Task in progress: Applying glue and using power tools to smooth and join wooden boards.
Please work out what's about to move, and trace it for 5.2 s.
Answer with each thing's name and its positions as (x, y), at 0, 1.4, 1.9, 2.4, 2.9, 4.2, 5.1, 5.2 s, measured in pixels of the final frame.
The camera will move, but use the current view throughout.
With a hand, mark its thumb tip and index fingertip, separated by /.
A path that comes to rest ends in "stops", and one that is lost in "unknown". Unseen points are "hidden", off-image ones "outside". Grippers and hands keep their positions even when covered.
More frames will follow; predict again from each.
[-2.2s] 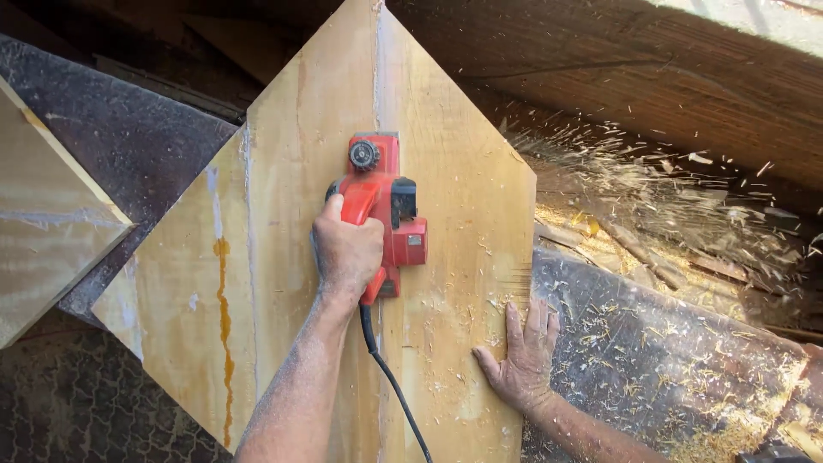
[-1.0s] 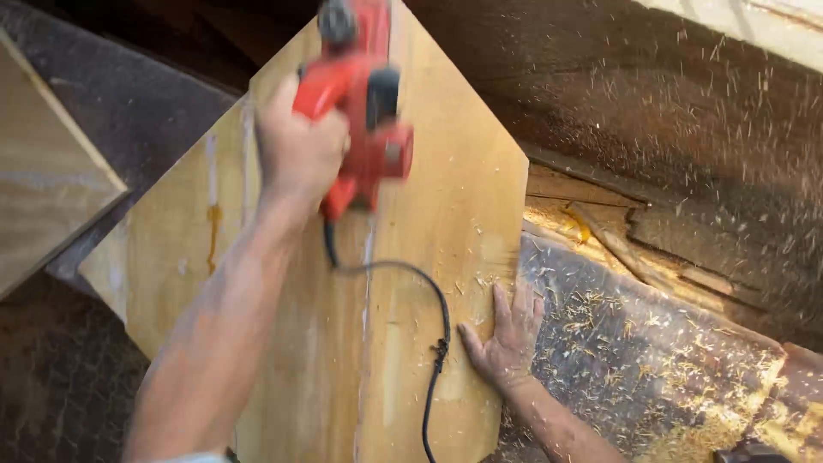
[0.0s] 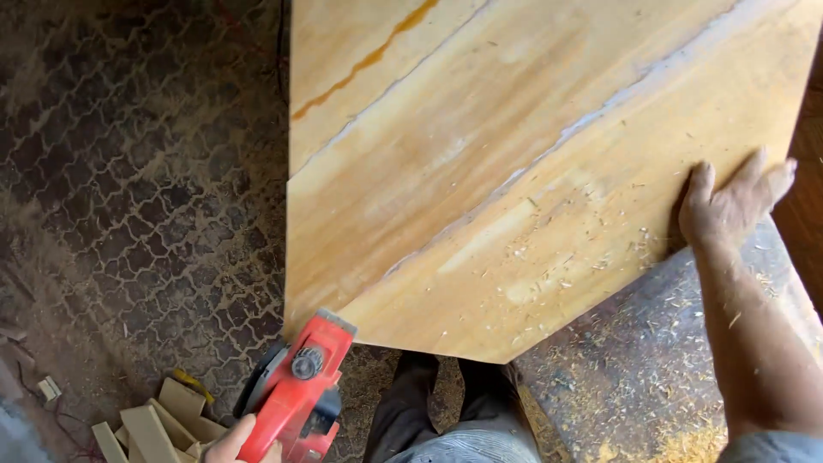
red electric hand planer: (293, 401) (412, 268) (501, 192) (588, 137) (664, 88) outside (328, 367) (344, 358)
large glued wooden panel with an amber streak: (514, 122) (493, 108) stops
left hand: (258, 449)/(259, 441) (389, 298)/(382, 285) (479, 222)/(471, 214) (565, 159)/(558, 150) (643, 106)/(635, 95) outside (305, 405)/(299, 395) (324, 390)/(316, 383)
right hand: (695, 170)/(761, 151) (656, 207)/(722, 198) (637, 214)/(701, 199) (635, 215)/(695, 198) (639, 214)/(695, 198) (646, 208)/(697, 191) (642, 223)/(697, 218) (642, 223)/(696, 219)

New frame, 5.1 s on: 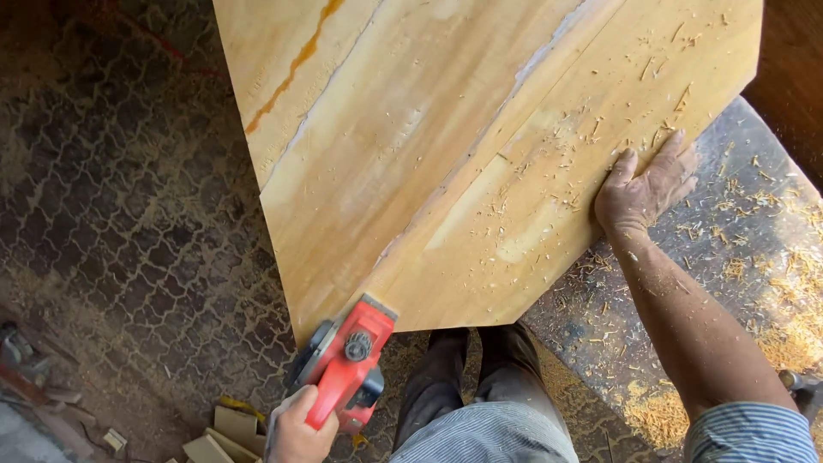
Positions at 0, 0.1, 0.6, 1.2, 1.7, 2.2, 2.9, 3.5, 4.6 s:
red electric hand planer: (343, 370) (355, 359) (448, 240) (558, 110) outside outside (571, 115) (365, 349) (590, 71)
left hand: (328, 411)/(321, 402) (342, 394)/(333, 389) (433, 274)/(422, 269) (540, 140)/(530, 136) (640, 16)/(631, 14) outside (558, 138)/(555, 122) (349, 384)/(340, 375) (573, 94)/(564, 91)
right hand: (626, 155)/(683, 136) (625, 155)/(682, 137) (612, 164)/(673, 145) (600, 172)/(659, 149) (599, 173)/(658, 149) (605, 171)/(663, 147) (622, 163)/(670, 138) (631, 158)/(680, 135) (614, 169)/(660, 146)

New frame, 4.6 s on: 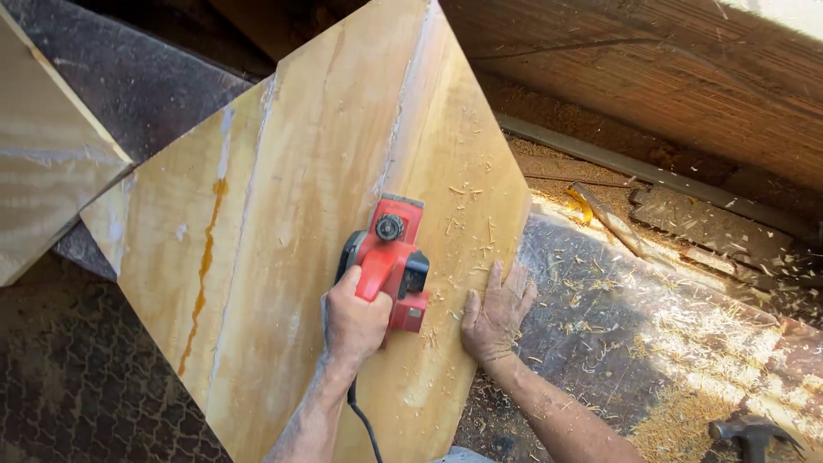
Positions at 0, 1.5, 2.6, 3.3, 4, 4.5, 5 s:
red electric hand planer: (386, 268) (384, 341) (387, 408) (440, 225) (468, 85) (394, 430) outside
left hand: (377, 293)/(371, 292) (387, 362)/(385, 331) (382, 447)/(375, 441) (435, 239)/(429, 236) (457, 74)/(452, 59) outside/(377, 460) outside
right hand: (471, 295)/(500, 265) (484, 284)/(517, 256) (490, 290)/(516, 259) (483, 297)/(511, 264) (486, 295)/(512, 262) (513, 249)/(532, 223) (522, 177)/(523, 165)

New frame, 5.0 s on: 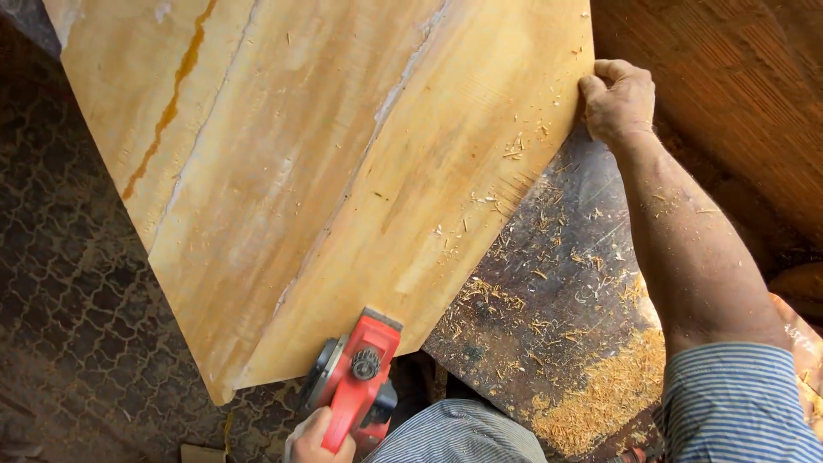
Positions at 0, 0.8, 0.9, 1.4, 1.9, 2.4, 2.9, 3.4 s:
red electric hand planer: (355, 388) (487, 166) (510, 131) (488, 176) (372, 400) (469, 267) (549, 171) (541, 190)
left hand: (342, 422)/(338, 408) (480, 193)/(474, 184) (500, 152)/(499, 135) (480, 202)/(481, 186) (356, 433)/(354, 427) (460, 306)/(452, 300) (548, 193)/(538, 185) (529, 224)/(531, 200)
right hand: (585, 76)/(588, 65) (576, 85)/(576, 75) (581, 86)/(576, 75) (607, 72)/(603, 68) (565, 53)/(573, 60) (558, 57)/(567, 67) (563, 62)/(563, 63) (675, 242)/(669, 235)

